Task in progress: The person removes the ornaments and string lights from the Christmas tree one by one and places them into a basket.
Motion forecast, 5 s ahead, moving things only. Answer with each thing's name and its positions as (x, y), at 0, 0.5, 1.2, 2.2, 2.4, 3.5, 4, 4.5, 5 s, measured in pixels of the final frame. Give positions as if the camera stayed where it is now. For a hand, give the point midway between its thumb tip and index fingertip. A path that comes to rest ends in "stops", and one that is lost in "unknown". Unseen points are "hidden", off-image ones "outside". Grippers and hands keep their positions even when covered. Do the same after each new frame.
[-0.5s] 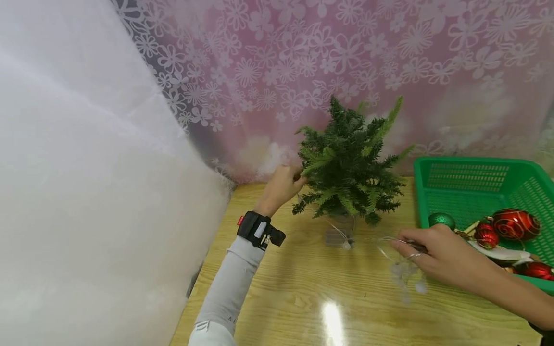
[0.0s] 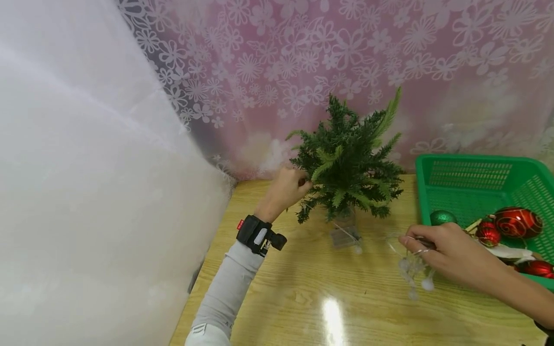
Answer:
string lights with battery box: (414, 262) (412, 263) (415, 263) (358, 236) (350, 234) (364, 241) (373, 243) (370, 245) (376, 248)
left hand: (309, 185) (318, 191) (332, 197) (340, 198) (339, 199) (271, 169) (297, 165) (304, 180) (304, 183)
right hand: (404, 244) (405, 246) (408, 247) (360, 228) (356, 228) (357, 225) (365, 227) (361, 229) (367, 233)

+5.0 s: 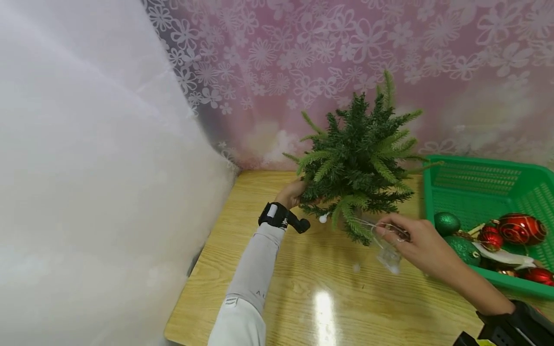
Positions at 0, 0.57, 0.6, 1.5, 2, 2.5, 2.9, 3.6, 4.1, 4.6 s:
string lights with battery box: (387, 246) (397, 235) (398, 232) (396, 270) (398, 279) (389, 285) (375, 288) (418, 274) (389, 276) (375, 271)
left hand: (312, 177) (313, 182) (313, 183) (315, 188) (319, 194) (320, 196) (319, 200) (317, 201) (318, 208) (332, 217)
right hand: (378, 230) (393, 214) (393, 212) (394, 245) (401, 265) (397, 276) (383, 271) (429, 274) (404, 268) (388, 262)

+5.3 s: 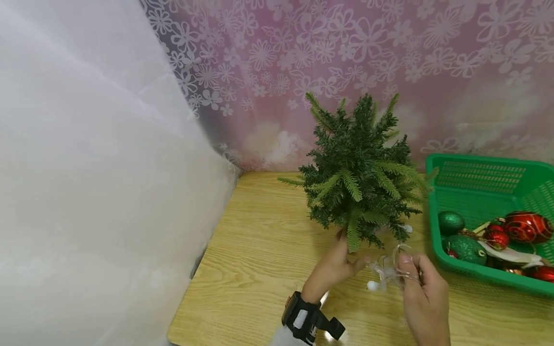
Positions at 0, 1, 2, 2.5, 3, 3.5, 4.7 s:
small artificial Christmas tree: (358, 169) (358, 169) (358, 169) (364, 172) (371, 174) stops
string lights with battery box: (390, 269) (401, 258) (444, 282) (438, 290) (411, 306) (385, 325) hidden
left hand: (363, 233) (358, 233) (320, 213) (340, 227) (362, 238) (357, 238) (360, 231)
right hand: (407, 262) (412, 245) (462, 269) (450, 271) (416, 291) (390, 323) unknown

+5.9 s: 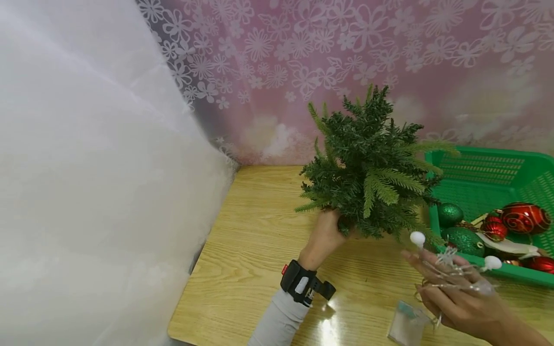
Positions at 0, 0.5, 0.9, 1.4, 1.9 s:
string lights with battery box: (443, 279) (418, 312) (417, 310) (415, 306) (455, 259)
right hand: (428, 291) (397, 328) (395, 332) (401, 327) (446, 280)

